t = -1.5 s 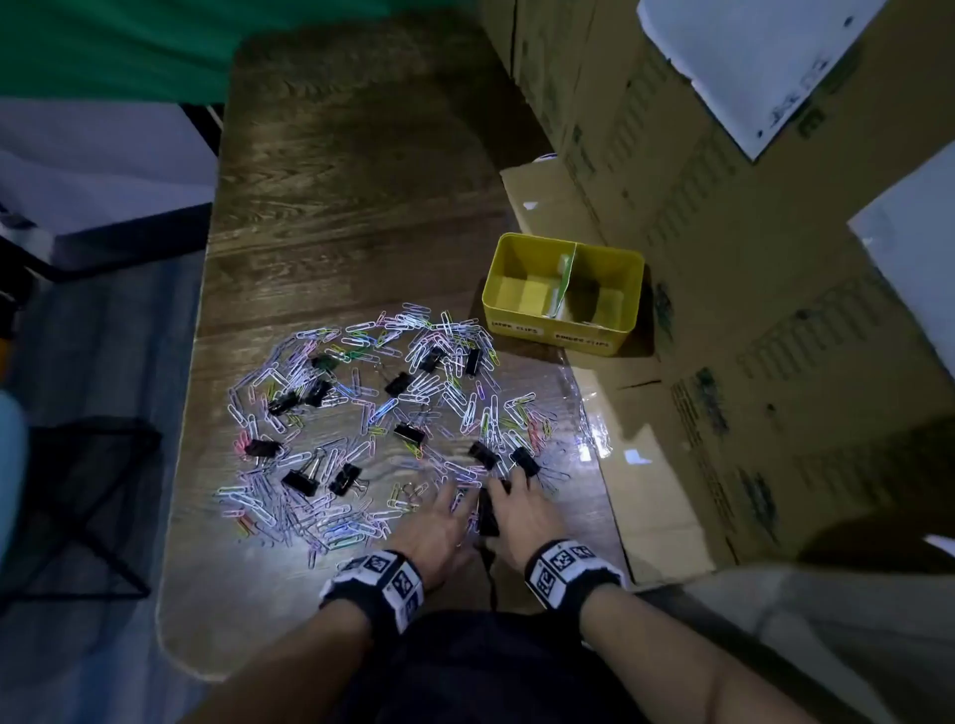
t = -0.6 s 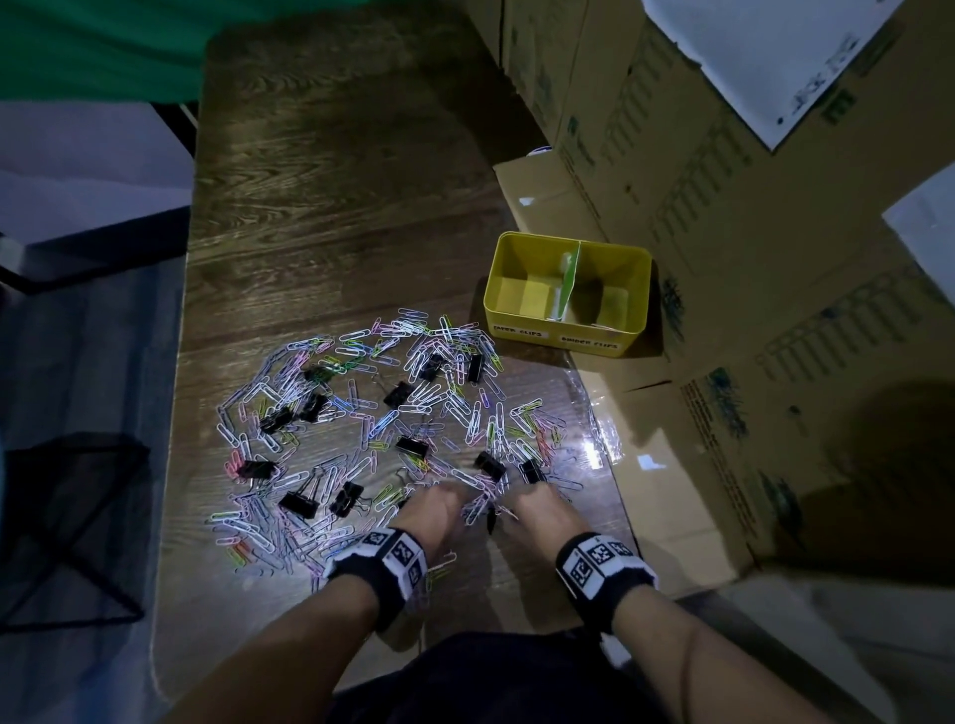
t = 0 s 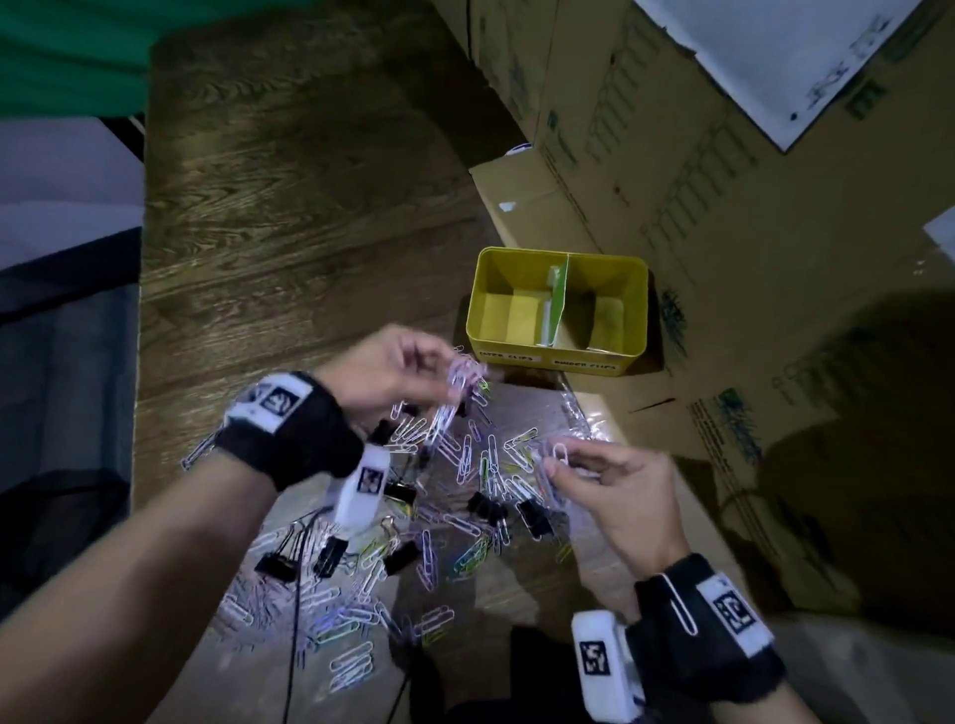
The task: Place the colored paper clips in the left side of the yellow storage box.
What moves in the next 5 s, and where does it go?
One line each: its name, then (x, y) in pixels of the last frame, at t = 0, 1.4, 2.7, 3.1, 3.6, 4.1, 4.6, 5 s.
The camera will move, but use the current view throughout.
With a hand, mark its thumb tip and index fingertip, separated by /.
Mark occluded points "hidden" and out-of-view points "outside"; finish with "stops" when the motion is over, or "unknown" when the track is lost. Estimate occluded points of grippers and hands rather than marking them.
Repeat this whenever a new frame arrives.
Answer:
black binder clip: (534, 519) (533, 517) (633, 471) stops
black binder clip: (486, 508) (493, 511) (433, 459) stops
bunch of colored paper clips: (464, 375) (518, 366) (518, 366) (518, 366) hidden hidden hidden hidden
bunch of colored paper clips: hidden hidden hidden (475, 488) (484, 384) (535, 364) hidden hidden
few colored paper clips: hidden hidden hidden (517, 478) (519, 480) (558, 328) (530, 362) hidden
left hand: (460, 403)/(466, 392) (498, 514)/(500, 498) (495, 502)/(520, 486) (471, 494)/(478, 491) (472, 400)/(475, 387) (525, 359)/(538, 354) (525, 501)/(565, 472) (476, 527)/(493, 487)
right hand: (545, 473)/(549, 442) (539, 513)/(539, 496) (532, 510)/(523, 484) (540, 505)/(524, 477) (534, 485)/(530, 477) (567, 341)/(567, 330) (531, 365)/(529, 347) (543, 556)/(557, 544)

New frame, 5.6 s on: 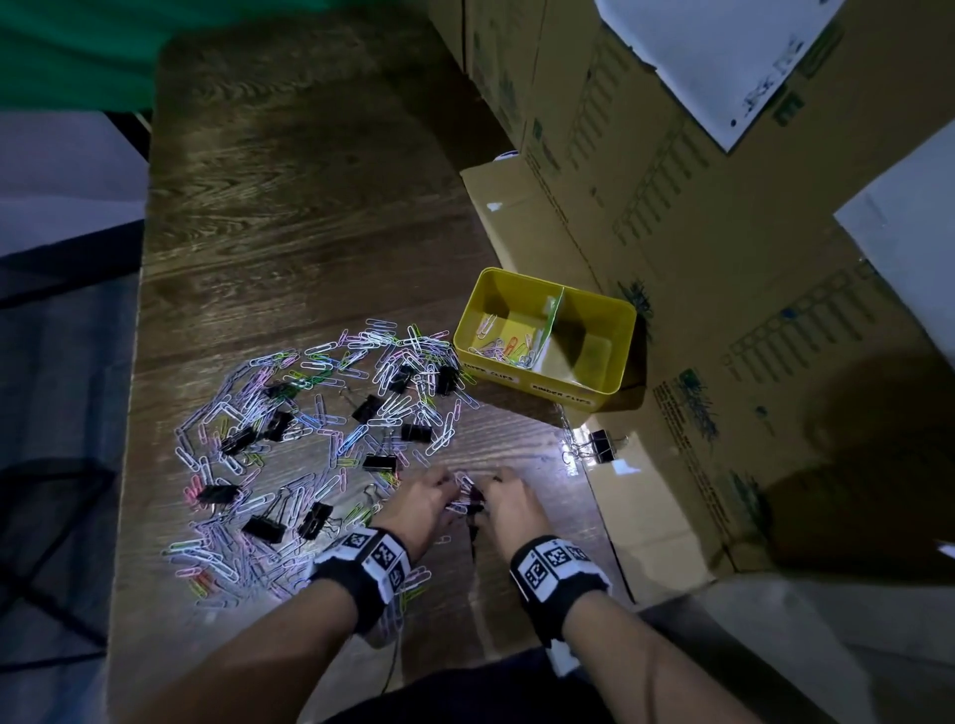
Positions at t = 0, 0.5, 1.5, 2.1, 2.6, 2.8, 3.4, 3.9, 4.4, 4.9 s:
bunch of colored paper clips: (455, 485) (445, 480) (515, 337) hidden hidden hidden hidden hidden hidden hidden
few colored paper clips: hidden (475, 471) (534, 306) hidden hidden hidden hidden hidden hidden hidden
bunch of colored paper clips: hidden hidden hidden hidden hidden hidden (444, 487) (434, 484) (410, 367) (515, 346)
few colored paper clips: hidden hidden hidden hidden hidden hidden (470, 484) (471, 485) (512, 436) (529, 303)
left hand: (453, 512)/(456, 497) (438, 490)/(438, 480) (515, 329)/(519, 320) (480, 511)/(489, 465) (439, 534)/(439, 470) (446, 518)/(457, 464) (435, 509)/(442, 490) (421, 488)/(428, 483) (429, 384)/(429, 378) (505, 353)/(514, 337)
right hand: (486, 509)/(475, 476) (492, 497)/(483, 502) (532, 315)/(532, 315) (473, 412)/(463, 398) (446, 549)/(477, 459) (458, 528)/(466, 470) (473, 515)/(459, 495) (473, 487)/(472, 483) (505, 443)/(512, 432) (525, 314)/(529, 303)

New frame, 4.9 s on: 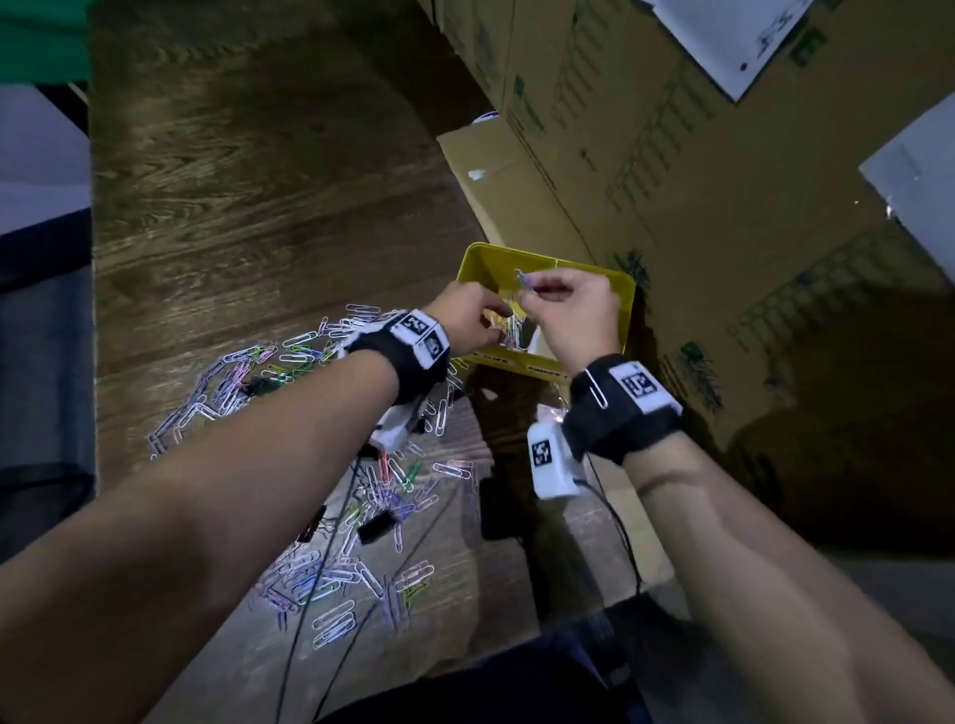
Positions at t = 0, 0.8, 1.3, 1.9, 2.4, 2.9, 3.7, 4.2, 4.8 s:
black binder clip: (376, 525) (366, 508) (313, 460) stops
bunch of colored paper clips: hidden hidden hidden hidden (409, 509) (395, 514) (366, 476) (491, 294) hidden
few colored paper clips: hidden hidden hidden hidden hidden (424, 499) (429, 485) (508, 324) hidden
left hand: (499, 335)/(507, 316) (368, 523)/(378, 495) (365, 571)/(357, 539) (411, 567)/(394, 565) (417, 552)/(415, 516) (392, 530)/(405, 509) (360, 488)/(367, 456) (489, 302)/(492, 281) (367, 469)/(392, 459)
right hand: (519, 293)/(523, 280) (459, 356)/(441, 351) (432, 559)/(421, 475) (423, 597)/(427, 471) (443, 522)/(418, 484) (443, 508)/(421, 480) (440, 489)/(433, 488) (507, 332)/(508, 314) (457, 347)/(453, 351)

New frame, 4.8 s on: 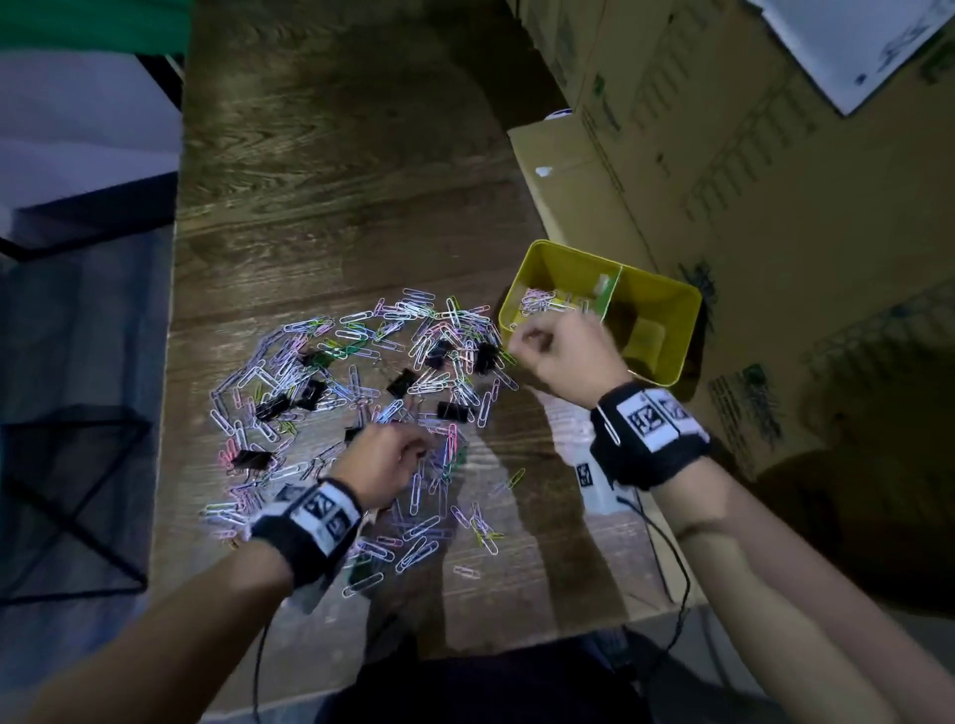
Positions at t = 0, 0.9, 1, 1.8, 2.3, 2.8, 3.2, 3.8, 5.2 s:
bunch of colored paper clips: hidden hidden hidden (434, 487) (448, 377) (550, 312) hidden hidden hidden
few colored paper clips: hidden hidden hidden (458, 495) (491, 437) (593, 270) (548, 305) hidden hidden
left hand: (411, 450)/(435, 444) (449, 566)/(447, 474) (430, 568)/(444, 484) (424, 495)/(430, 483) (450, 375)/(454, 357) (543, 302)/(551, 285) (438, 440)/(459, 425) (452, 541)/(448, 496) (434, 518)/(440, 485)
right hand: (514, 342)/(510, 345) (457, 567)/(464, 482) (457, 545)/(461, 484) (484, 501)/(476, 498) (484, 455)/(487, 440) (576, 298)/(585, 285) (547, 307)/(540, 291) (477, 537)/(456, 470) (487, 511)/(479, 510)

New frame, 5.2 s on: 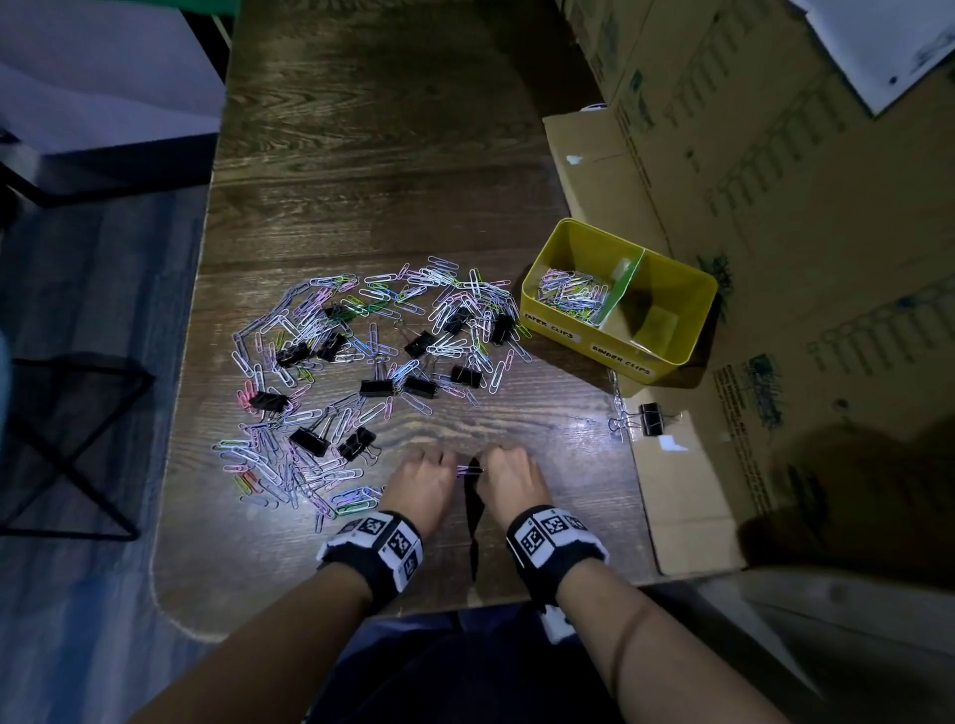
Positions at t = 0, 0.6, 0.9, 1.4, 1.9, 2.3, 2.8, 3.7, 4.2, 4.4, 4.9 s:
black binder clip: (355, 443) (355, 443) (355, 443) (355, 443) (355, 443) (355, 443) (355, 443) (355, 443) (373, 416) (399, 391) (394, 398)
black binder clip: (309, 440) (309, 440) (309, 440) (309, 440) (309, 440) (309, 440) (310, 441) (311, 442) (315, 439) (311, 398) (329, 373)
bunch of colored paper clips: (460, 469) (422, 467) (422, 473) (459, 476) (457, 478) (458, 411) (590, 261) hidden hidden hidden hidden
few colored paper clips: hidden (473, 471) (473, 471) (485, 469) (481, 473) (498, 451) (630, 234) hidden hidden hidden hidden
left hand: (440, 473)/(448, 444) (420, 463)/(437, 448) (448, 435)/(441, 445) (471, 479)/(475, 459) (462, 477)/(458, 470) (474, 418)/(463, 425) (589, 265)/(595, 267) (302, 435)/(308, 418) (316, 446)/(317, 428) (311, 410)/(313, 386) (259, 459)/(245, 434)
right hand: (492, 471)/(484, 470) (499, 466)/(485, 449) (516, 457)/(504, 445) (480, 488)/(503, 480) (492, 483)/(488, 487) (493, 461)/(503, 482) (602, 258)/(608, 275) (379, 434)/(354, 418) (381, 418)/(377, 414) (393, 378)/(392, 370) (361, 553)/(378, 528)

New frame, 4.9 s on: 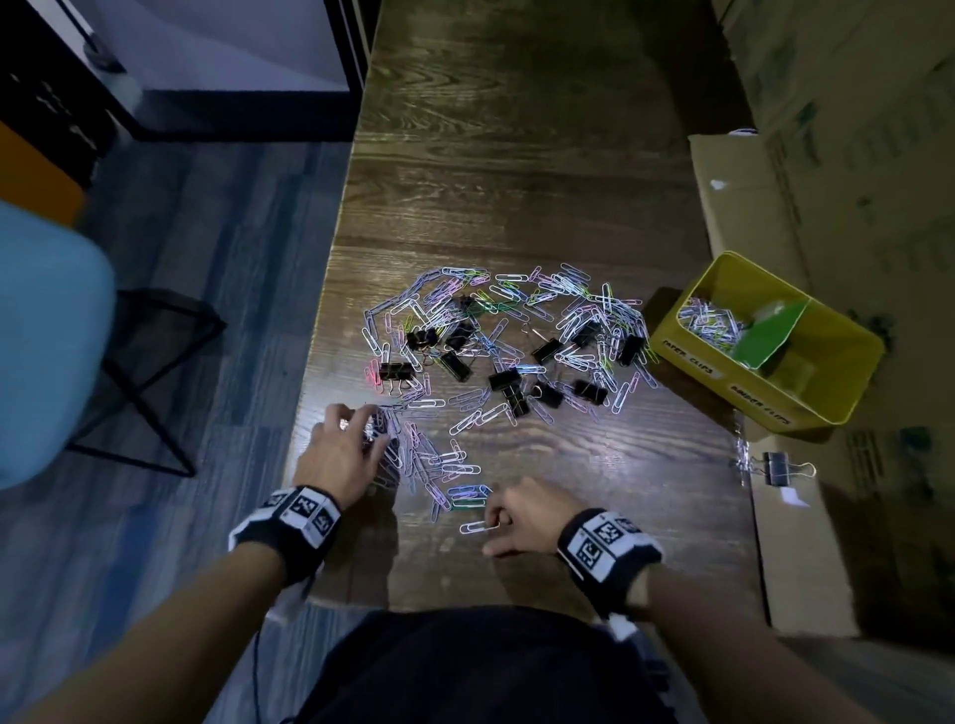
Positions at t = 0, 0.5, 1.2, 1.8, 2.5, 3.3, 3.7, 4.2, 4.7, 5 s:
bunch of colored paper clips: (391, 445) (488, 486) (507, 480) (511, 458) (630, 332) hidden hidden hidden hidden hidden
few colored paper clips: hidden hidden hidden (539, 461) (711, 397) (724, 305) hidden hidden hidden hidden
bunch of colored paper clips: hidden hidden hidden hidden (546, 460) (546, 460) (546, 460) (534, 465) (526, 473) (524, 468)
left hand: (386, 440)/(372, 412) (480, 488)/(485, 459) (499, 515)/(504, 443) (508, 456)/(510, 453) (630, 346)/(629, 351) (676, 319)/(676, 330) (456, 499)/(447, 492) (519, 500)/(522, 443) (505, 471)/(518, 452) (492, 452)/(503, 441)
right hand: (483, 552)/(495, 528) (490, 530)/(509, 438) (512, 525)/(527, 445) (550, 470)/(537, 457) (690, 405)/(691, 378) (733, 306)/(735, 294) (603, 455)/(602, 449) (515, 507)/(545, 419) (548, 472)/(534, 457) (542, 465)/(541, 463)

